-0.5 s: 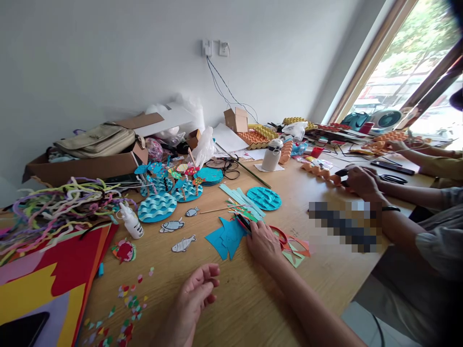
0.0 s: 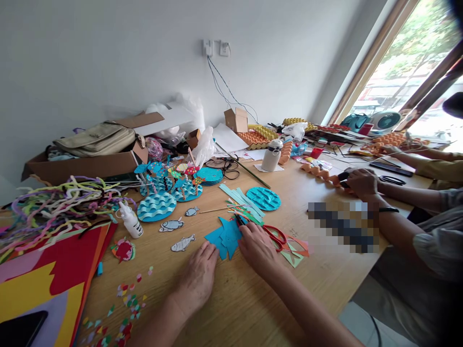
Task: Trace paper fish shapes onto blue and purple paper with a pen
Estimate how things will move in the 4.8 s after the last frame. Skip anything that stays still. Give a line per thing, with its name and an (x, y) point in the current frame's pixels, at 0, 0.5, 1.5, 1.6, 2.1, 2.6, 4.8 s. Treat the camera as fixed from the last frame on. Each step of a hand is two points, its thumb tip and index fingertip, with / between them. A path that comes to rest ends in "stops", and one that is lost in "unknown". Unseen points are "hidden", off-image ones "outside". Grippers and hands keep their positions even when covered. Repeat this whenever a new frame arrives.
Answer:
bunch of pens and pencils: (241, 222) (249, 235) stops
left hand: (210, 264)/(224, 254) (213, 255)/(224, 258) (219, 239)/(215, 233) (219, 239)/(215, 233) (209, 252)/(220, 242) (223, 258)/(223, 240) unknown
right hand: (241, 240)/(239, 235) (227, 244)/(227, 241) (237, 232)/(232, 229) (238, 231)/(232, 228) (238, 231)/(232, 229) (238, 232)/(232, 230) (268, 251)/(263, 245)

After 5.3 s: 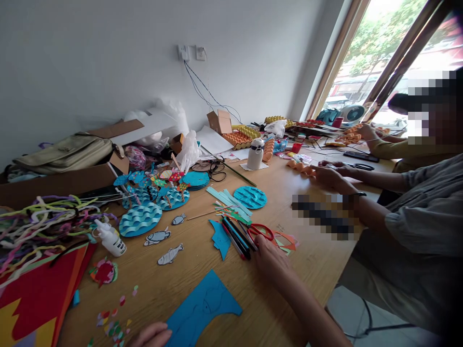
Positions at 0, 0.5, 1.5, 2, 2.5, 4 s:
blue paper sheet with fish outlines: hidden (189, 341) (189, 341) (189, 341) (189, 341) (186, 325)
clear pen with black tip: hidden (203, 267) (125, 128) (197, 202) (121, 210) (250, 332)
right hand: (257, 251)/(254, 247) (223, 298)/(218, 297) unknown

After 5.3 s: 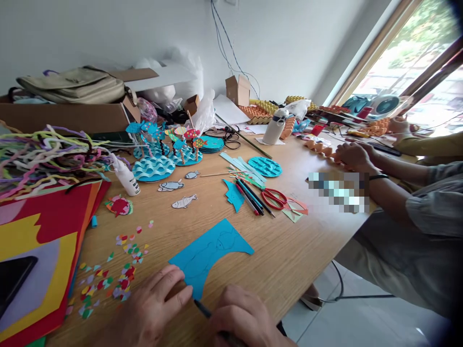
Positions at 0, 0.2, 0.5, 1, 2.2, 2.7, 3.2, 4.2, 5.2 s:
clear pen with black tip: (221, 328) (252, 299) (237, 273) (228, 281) (226, 282) (226, 284) (234, 287) (227, 282) (236, 287)
right hand: (219, 325)/(215, 333) (224, 286)/(220, 291) (214, 270)/(212, 273) (207, 272)/(202, 279) (206, 274)/(200, 279) (207, 274)/(201, 280) (214, 280)/(207, 285) (206, 274)/(201, 278) (216, 282)/(209, 286)

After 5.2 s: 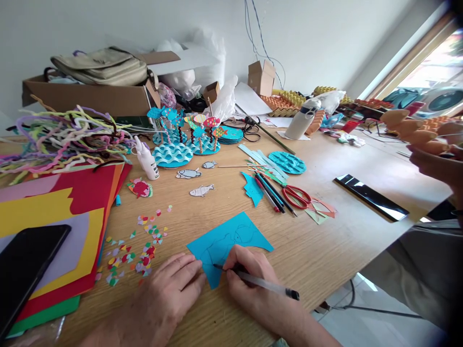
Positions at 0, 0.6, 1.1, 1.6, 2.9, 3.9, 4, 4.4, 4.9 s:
clear pen with black tip: (256, 280) (248, 276) (253, 281) (256, 278) (257, 278) (256, 280) (256, 280) (258, 278) (249, 282)
right hand: (235, 272)/(228, 275) (224, 263)/(219, 267) (232, 270)/(225, 274) (233, 267)/(226, 271) (235, 270)/(228, 274) (235, 273)/(227, 274) (235, 273)/(228, 275) (235, 270)/(228, 273) (229, 272)/(221, 275)

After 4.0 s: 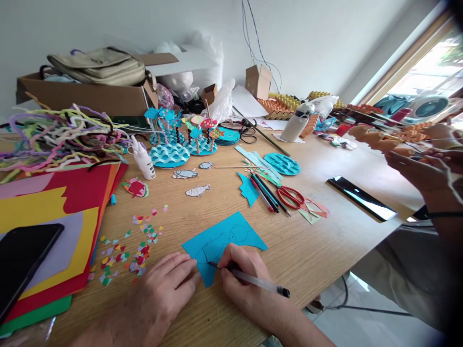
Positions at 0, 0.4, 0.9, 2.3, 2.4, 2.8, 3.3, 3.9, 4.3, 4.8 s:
clear pen with black tip: (249, 278) (251, 275) (243, 280) (237, 283) (236, 282) (236, 284) (236, 283) (237, 283) (237, 283) (242, 281)
right hand: (229, 271)/(222, 273) (229, 268)/(222, 271) (223, 270)/(215, 273) (219, 276)/(209, 276) (218, 276)/(208, 277) (219, 276)/(208, 277) (219, 275)/(209, 277) (219, 275)/(210, 277) (220, 275)/(210, 277) (223, 272)/(214, 273)

